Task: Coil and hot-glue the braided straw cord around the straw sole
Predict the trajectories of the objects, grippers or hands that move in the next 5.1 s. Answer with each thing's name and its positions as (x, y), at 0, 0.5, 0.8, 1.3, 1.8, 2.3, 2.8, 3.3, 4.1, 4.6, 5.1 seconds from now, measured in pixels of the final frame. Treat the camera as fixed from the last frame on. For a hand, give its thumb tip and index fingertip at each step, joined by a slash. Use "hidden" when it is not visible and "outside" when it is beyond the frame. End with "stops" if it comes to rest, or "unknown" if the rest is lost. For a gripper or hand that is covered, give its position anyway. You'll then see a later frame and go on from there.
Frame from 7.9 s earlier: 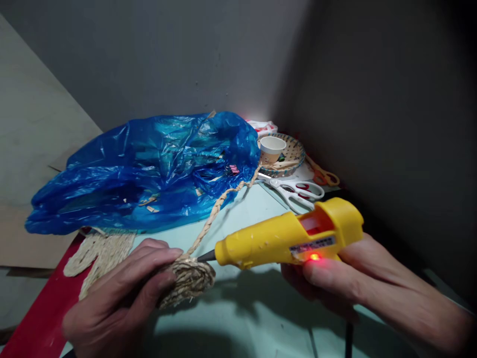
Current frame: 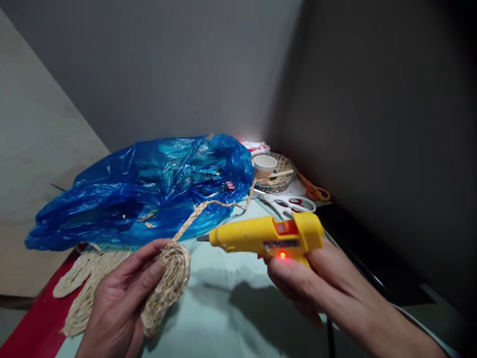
yellow hot glue gun: hidden (241, 280) (215, 289) stops
coiled straw sole: (166, 286) (172, 293) (189, 319) (187, 315) (187, 314) (185, 309) (181, 303) stops
braided straw cord: (201, 208) (201, 208) (201, 208) (267, 232) (271, 236) (271, 242) (280, 251) (287, 266) (301, 313) (303, 340) (294, 352)
left hand: (174, 259)/(163, 241) (164, 267)/(170, 252) (190, 282)/(193, 272) (190, 278)/(194, 263) (188, 280)/(189, 265) (189, 277)/(189, 263) (189, 270)/(186, 255) (193, 267)/(191, 254) (191, 268)/(187, 249) (195, 269)/(183, 243) (193, 266)/(178, 244)

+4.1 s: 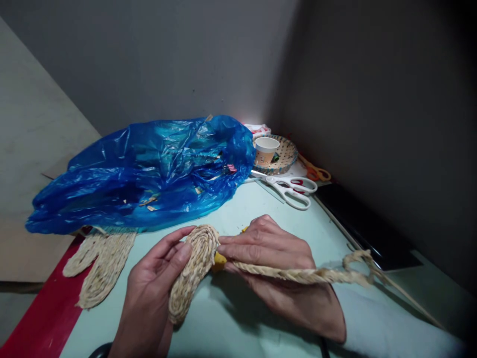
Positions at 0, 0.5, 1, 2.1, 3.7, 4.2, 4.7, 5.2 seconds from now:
coiled straw sole: (193, 271) (193, 273) (190, 271) (220, 280) hidden (160, 256) (195, 289) (220, 304)
braided straw cord: (306, 275) (309, 296) (299, 308) (316, 245) (237, 210) (243, 234) (258, 207) (282, 209)
left hand: (199, 242)/(192, 228) (203, 243)/(188, 222) (201, 240)/(183, 223) (221, 251)/(190, 211) unknown
right hand: (227, 265)/(211, 257) (235, 258)/(222, 255) (230, 269)/(215, 262) (223, 245)/(218, 242) (267, 200)/(258, 204) (263, 219)/(260, 234) (240, 250)/(233, 247) (246, 269)/(225, 270)

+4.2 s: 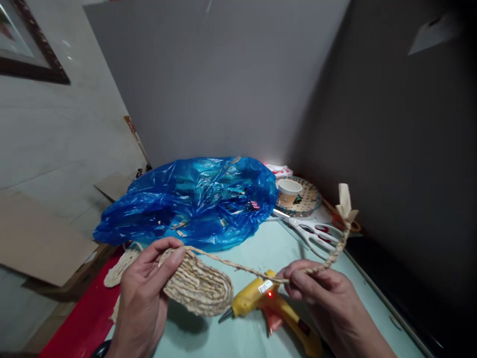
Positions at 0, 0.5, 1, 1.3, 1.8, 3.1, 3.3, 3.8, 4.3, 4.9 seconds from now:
coiled straw sole: (196, 283) (224, 325) (246, 349) (246, 351) (247, 349) (233, 285) (226, 275) (234, 271) (242, 273) (245, 278)
braided straw cord: (268, 276) (284, 251) (308, 259) (318, 268) (321, 273) (338, 287) (345, 300) (356, 301) (380, 304) (382, 305)
left hand: (186, 248)/(178, 245) (229, 282)/(223, 285) (245, 304)/(239, 289) (244, 304)/(240, 300) (243, 285)/(240, 274) (208, 249)/(220, 251) (225, 262)/(235, 256) (213, 259)/(228, 267) (219, 262)/(213, 281) (232, 278)/(223, 299)
right hand: (289, 265)/(286, 280) (269, 293)/(260, 289) (273, 316)/(252, 312) (269, 329)/(257, 339) (263, 315)/(252, 319) (246, 259)/(243, 260) (238, 251)/(235, 253) (240, 243)/(235, 253) (247, 241)/(247, 256) (250, 247)/(251, 266)

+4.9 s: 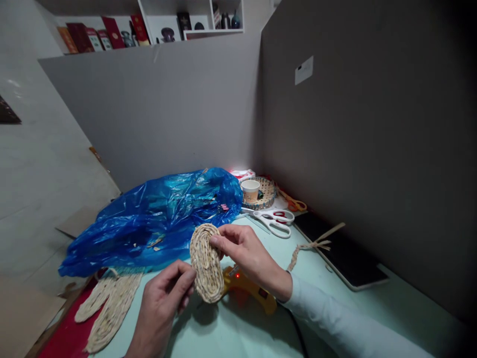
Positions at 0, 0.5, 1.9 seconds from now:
coiled straw sole: (206, 263) (202, 279) (208, 320)
braided straw cord: (297, 251) (297, 253) (274, 241)
left hand: (197, 267)/(194, 289) (196, 265)/(198, 252) (211, 282)/(204, 286)
right hand: (209, 237)/(212, 252) (202, 251)/(201, 266) (212, 271)/(209, 281)

